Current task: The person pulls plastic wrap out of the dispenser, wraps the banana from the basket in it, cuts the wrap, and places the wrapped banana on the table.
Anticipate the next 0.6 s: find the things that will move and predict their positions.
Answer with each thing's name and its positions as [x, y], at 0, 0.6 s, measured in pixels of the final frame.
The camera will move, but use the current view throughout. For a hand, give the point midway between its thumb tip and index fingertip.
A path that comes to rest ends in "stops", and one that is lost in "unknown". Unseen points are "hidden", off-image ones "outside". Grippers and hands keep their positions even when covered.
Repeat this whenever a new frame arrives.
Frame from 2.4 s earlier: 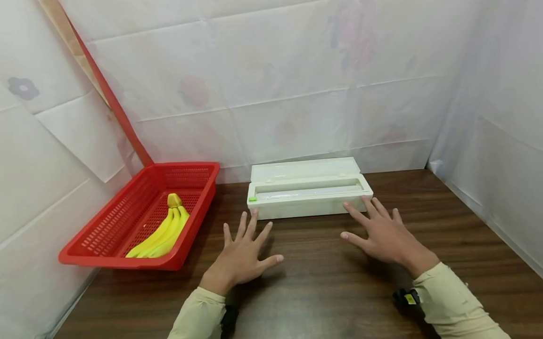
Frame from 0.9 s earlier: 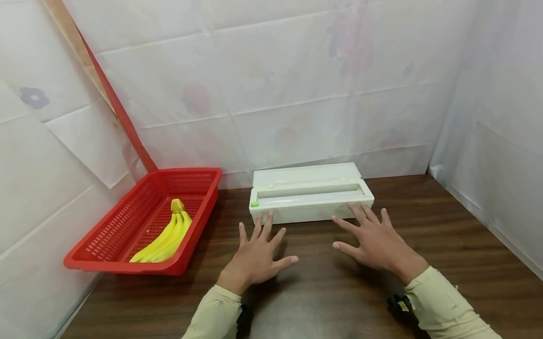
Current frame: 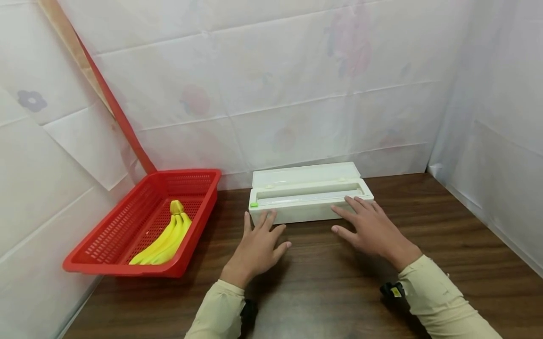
left hand: [280, 236] [276, 221]
right hand: [327, 219] [333, 209]

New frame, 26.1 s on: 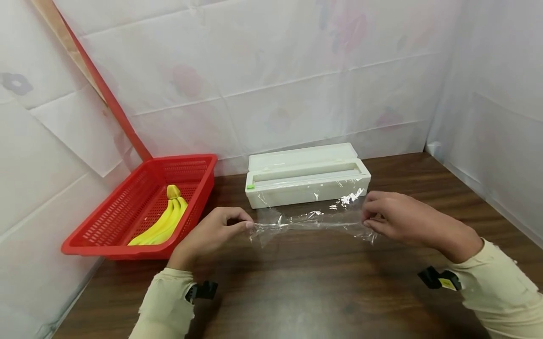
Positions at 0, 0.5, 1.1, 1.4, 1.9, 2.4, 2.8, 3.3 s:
clear plastic wrap: [309, 208] [313, 220] [314, 229] [317, 232] [318, 234] [317, 232] [318, 233] [322, 234]
left hand: [246, 230] [247, 255] [254, 277] [258, 288] [259, 295] stops
right hand: [360, 227] [372, 249] [372, 260] [376, 263] [381, 266] [377, 258] [382, 272] [386, 277]

